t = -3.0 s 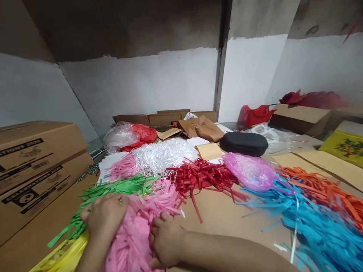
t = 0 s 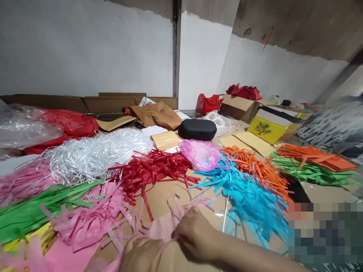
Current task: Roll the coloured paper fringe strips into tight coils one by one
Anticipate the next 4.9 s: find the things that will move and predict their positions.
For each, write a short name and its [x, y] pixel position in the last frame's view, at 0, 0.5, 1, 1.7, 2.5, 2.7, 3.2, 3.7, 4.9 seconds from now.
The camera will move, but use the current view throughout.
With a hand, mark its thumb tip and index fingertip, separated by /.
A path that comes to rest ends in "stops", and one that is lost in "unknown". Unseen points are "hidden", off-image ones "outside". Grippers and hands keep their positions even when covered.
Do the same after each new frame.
pink paper fringe strip: [163, 229] [158, 231] [159, 231] [161, 227] [165, 218] [157, 225] [156, 227] [158, 225] [161, 224]
right hand: [178, 242]/[172, 241] [168, 220]/[171, 224] [167, 219]/[170, 220] [172, 227]/[164, 219] [184, 205]/[179, 204] [167, 227]/[162, 221] [166, 220]/[169, 220] [166, 218]/[167, 212] [173, 218]/[176, 217]

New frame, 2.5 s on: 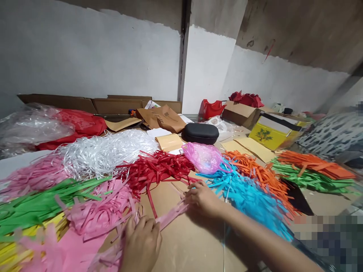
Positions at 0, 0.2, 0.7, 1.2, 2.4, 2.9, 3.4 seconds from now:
pink paper fringe strip: [169, 217] [162, 222] [160, 225] [162, 223] [164, 223] [167, 221] [166, 224]
left hand: [154, 228]/[158, 229] [155, 230]/[159, 227] [146, 230]/[150, 237] [145, 229]/[154, 227] [151, 222]/[149, 230] [158, 223]/[160, 227] [157, 229]/[156, 232]
right hand: [187, 205]/[183, 204] [172, 225]/[166, 219] [170, 219]/[173, 219] [170, 218]/[170, 212] [177, 217]/[179, 217] [174, 215]/[175, 216] [175, 220]/[176, 220]

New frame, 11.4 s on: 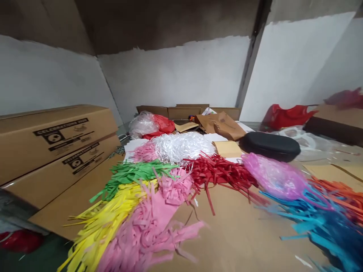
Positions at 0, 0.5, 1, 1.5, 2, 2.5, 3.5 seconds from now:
yellow paper fringe strip: hidden hidden [116, 206] [120, 203] [126, 196] [134, 194] [121, 203]

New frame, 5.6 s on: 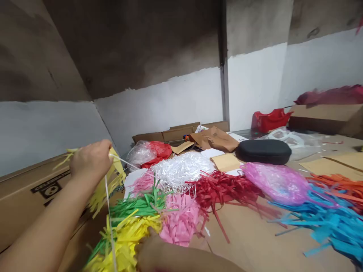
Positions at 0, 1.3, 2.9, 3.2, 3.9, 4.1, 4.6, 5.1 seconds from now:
yellow paper fringe strip: [105, 174] [189, 191] [262, 252] [259, 260] [260, 263] [261, 258] [258, 254] [256, 255]
thin white ribbon: [107, 193] [194, 210] stops
left hand: [109, 154]/[111, 149] [190, 193]/[179, 173] unknown
right hand: outside/[139, 266] [200, 183]/[197, 182] outside/[275, 266] [280, 263]/[281, 270] [269, 251]/[274, 256] [275, 259]/[268, 247] [276, 262]/[267, 254] [271, 246]/[278, 255]

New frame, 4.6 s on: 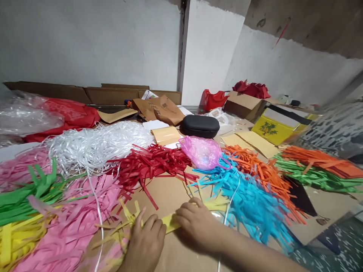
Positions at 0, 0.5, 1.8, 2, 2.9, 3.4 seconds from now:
left hand: [157, 232]/[163, 233] [156, 222]/[153, 232] [154, 225]/[152, 228] [154, 223]/[150, 229] [158, 221]/[161, 225] [153, 219]/[155, 223]
right hand: [182, 225]/[177, 221] [183, 210]/[187, 215] [180, 212]/[181, 212] [179, 212]/[181, 211] [174, 217]/[173, 215] [181, 211]/[182, 211]

